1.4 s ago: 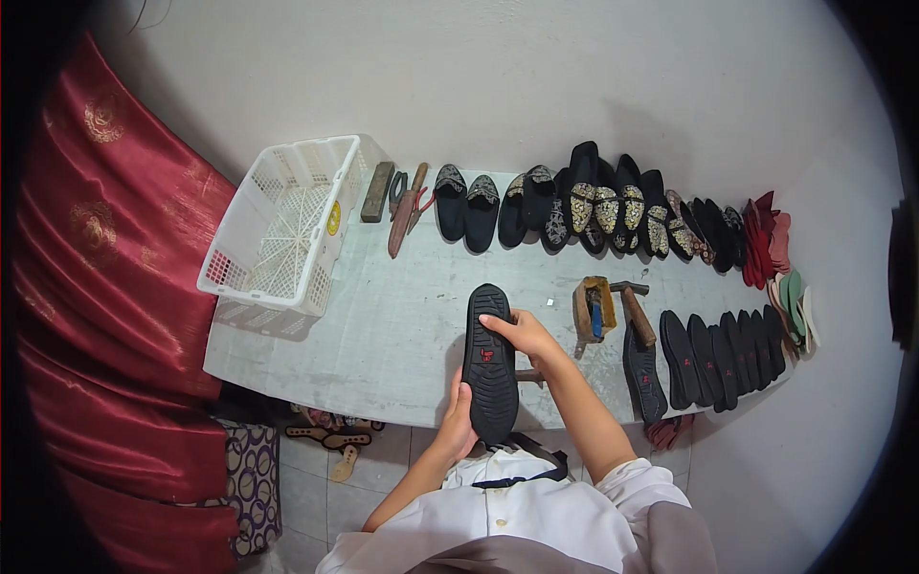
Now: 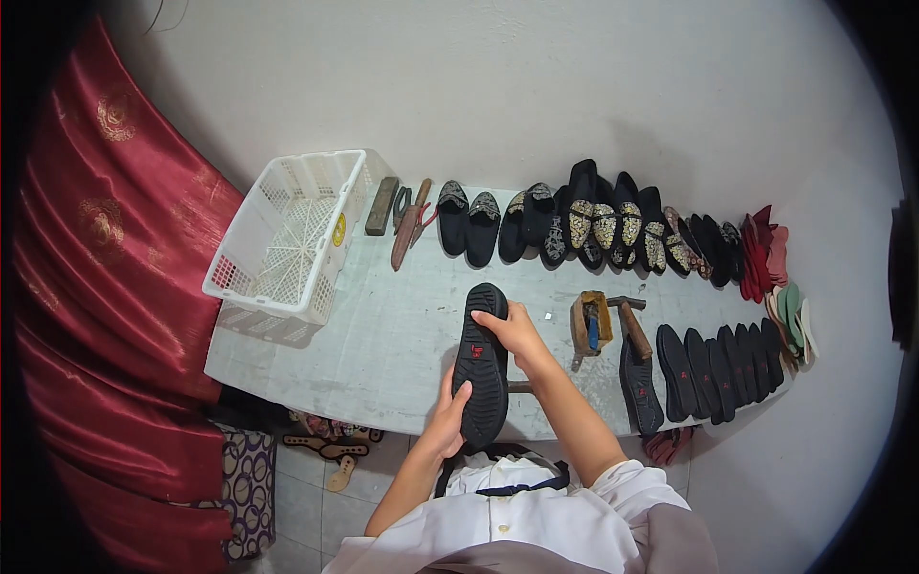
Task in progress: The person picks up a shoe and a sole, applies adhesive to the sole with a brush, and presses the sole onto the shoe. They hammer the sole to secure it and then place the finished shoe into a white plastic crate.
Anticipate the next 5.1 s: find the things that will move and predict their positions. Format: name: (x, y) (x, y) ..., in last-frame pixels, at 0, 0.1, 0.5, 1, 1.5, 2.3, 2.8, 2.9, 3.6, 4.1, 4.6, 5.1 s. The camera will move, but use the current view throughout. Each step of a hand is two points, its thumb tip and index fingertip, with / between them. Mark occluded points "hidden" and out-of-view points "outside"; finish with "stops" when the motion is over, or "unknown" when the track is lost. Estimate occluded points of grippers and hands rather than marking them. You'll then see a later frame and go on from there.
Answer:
black loafer with patterned toe: (481, 363) (479, 363) (463, 368) (439, 366) (416, 344) (295, 338) (243, 292) (239, 279) (266, 259) (274, 272) (279, 283) (289, 294)
left hand: (467, 383)/(461, 365) (464, 385)/(459, 367) (449, 393)/(443, 370) (432, 393)/(419, 366) (411, 378)/(381, 363) (259, 358)/(302, 331) (241, 290)/(251, 289) (238, 280)/(243, 280) (269, 267)/(268, 273) (274, 287)/(277, 293) (280, 290)/(280, 298) (301, 328)/(300, 334)
right hand: (476, 314)/(483, 314) (470, 317)/(486, 311) (454, 324)/(473, 312) (438, 314)/(444, 315) (411, 295)/(415, 297) (312, 376)/(296, 348) (275, 325)/(254, 318) (274, 305)/(252, 299) (292, 267)/(272, 256) (281, 263)/(281, 269) (296, 291)/(306, 290) (312, 290)/(313, 288)

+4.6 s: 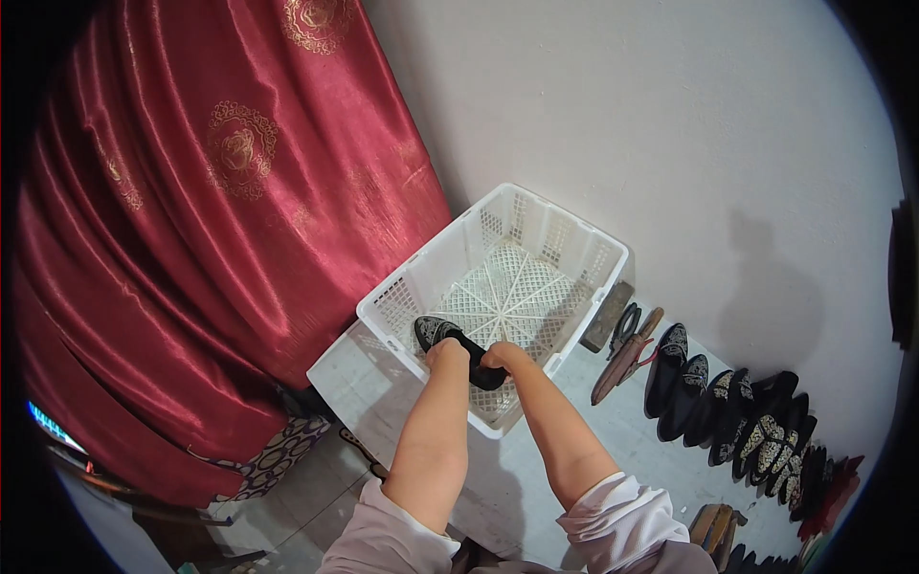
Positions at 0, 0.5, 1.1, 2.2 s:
black loafer with patterned toe: (459, 349) (456, 352) (451, 352) (490, 403)
left hand: (452, 350)/(446, 355) (445, 383)/(440, 390) (455, 356)/(445, 369) (570, 481)/(573, 449)
right hand: (476, 370)/(485, 370) (488, 368)/(488, 361) (482, 365)/(489, 350) (736, 522)/(743, 507)

